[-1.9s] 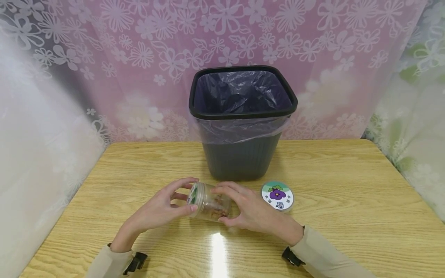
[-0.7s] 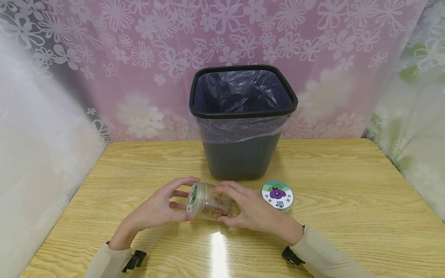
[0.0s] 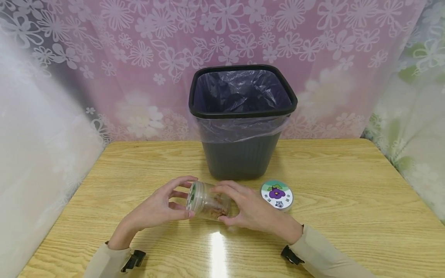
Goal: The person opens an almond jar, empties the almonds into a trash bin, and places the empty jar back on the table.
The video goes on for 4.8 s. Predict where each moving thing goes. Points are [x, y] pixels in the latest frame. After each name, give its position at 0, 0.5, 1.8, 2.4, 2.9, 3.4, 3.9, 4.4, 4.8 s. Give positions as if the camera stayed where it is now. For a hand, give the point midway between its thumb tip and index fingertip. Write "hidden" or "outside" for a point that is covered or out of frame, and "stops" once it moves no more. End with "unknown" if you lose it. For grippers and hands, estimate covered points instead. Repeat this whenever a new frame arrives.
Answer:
round jar lid with white inside: [193, 197] [192, 197] [177, 192] [169, 194] [160, 199] [159, 203] stops
left hand: [201, 195] [200, 193] [185, 189] [180, 189] [170, 193] [167, 200] [165, 180] [165, 175] [165, 175]

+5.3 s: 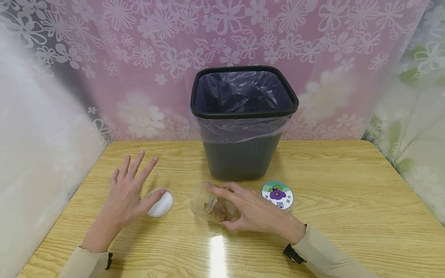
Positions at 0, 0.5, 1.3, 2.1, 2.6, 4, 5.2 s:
clear plastic almond jar: [214, 204] [217, 204] [229, 200] [247, 190] [255, 184] [290, 165] [319, 147]
left hand: [166, 175] [166, 174] [169, 173] [176, 174] [179, 175] [187, 169] [196, 155]
right hand: [220, 206] [223, 205] [238, 204] [258, 195] [268, 188] [303, 176] [332, 157]

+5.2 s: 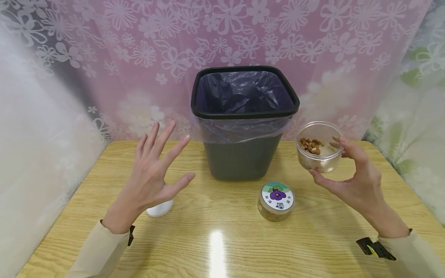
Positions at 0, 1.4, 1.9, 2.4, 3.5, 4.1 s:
clear plastic almond jar: [320, 148] [329, 97] [322, 76] [311, 66] [302, 60] [299, 61]
left hand: [197, 156] [223, 133] [234, 126] [243, 123] [244, 127] [242, 130]
right hand: [333, 158] [340, 104] [330, 86] [317, 77] [304, 70] [302, 73]

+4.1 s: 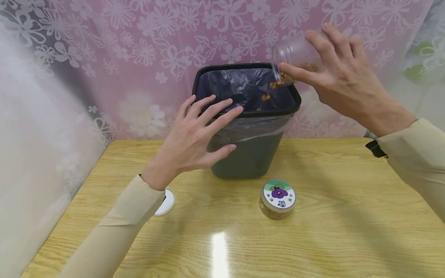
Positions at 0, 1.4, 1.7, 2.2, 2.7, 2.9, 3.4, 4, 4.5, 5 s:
clear plastic almond jar: [300, 59] [297, 57] [295, 56] [293, 56] [292, 57] [291, 56] [285, 55] [280, 60] [276, 67] [275, 67]
right hand: [303, 71] [300, 75] [299, 75] [297, 72] [299, 72] [300, 73] [297, 72] [299, 77] [291, 82] [288, 83]

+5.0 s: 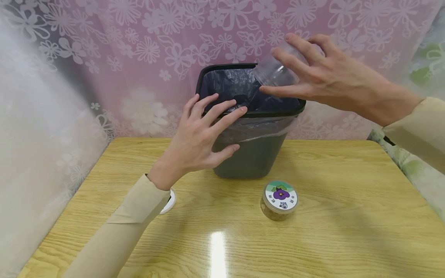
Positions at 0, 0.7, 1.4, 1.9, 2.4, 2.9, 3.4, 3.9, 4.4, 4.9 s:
clear plastic almond jar: [281, 66] [295, 60] [304, 64] [312, 64] [321, 66] [329, 73] [340, 83] [343, 100] [343, 114] [338, 126]
right hand: [294, 83] [306, 75] [308, 79] [316, 79] [324, 79] [337, 86] [347, 97] [348, 112] [349, 126] [344, 139]

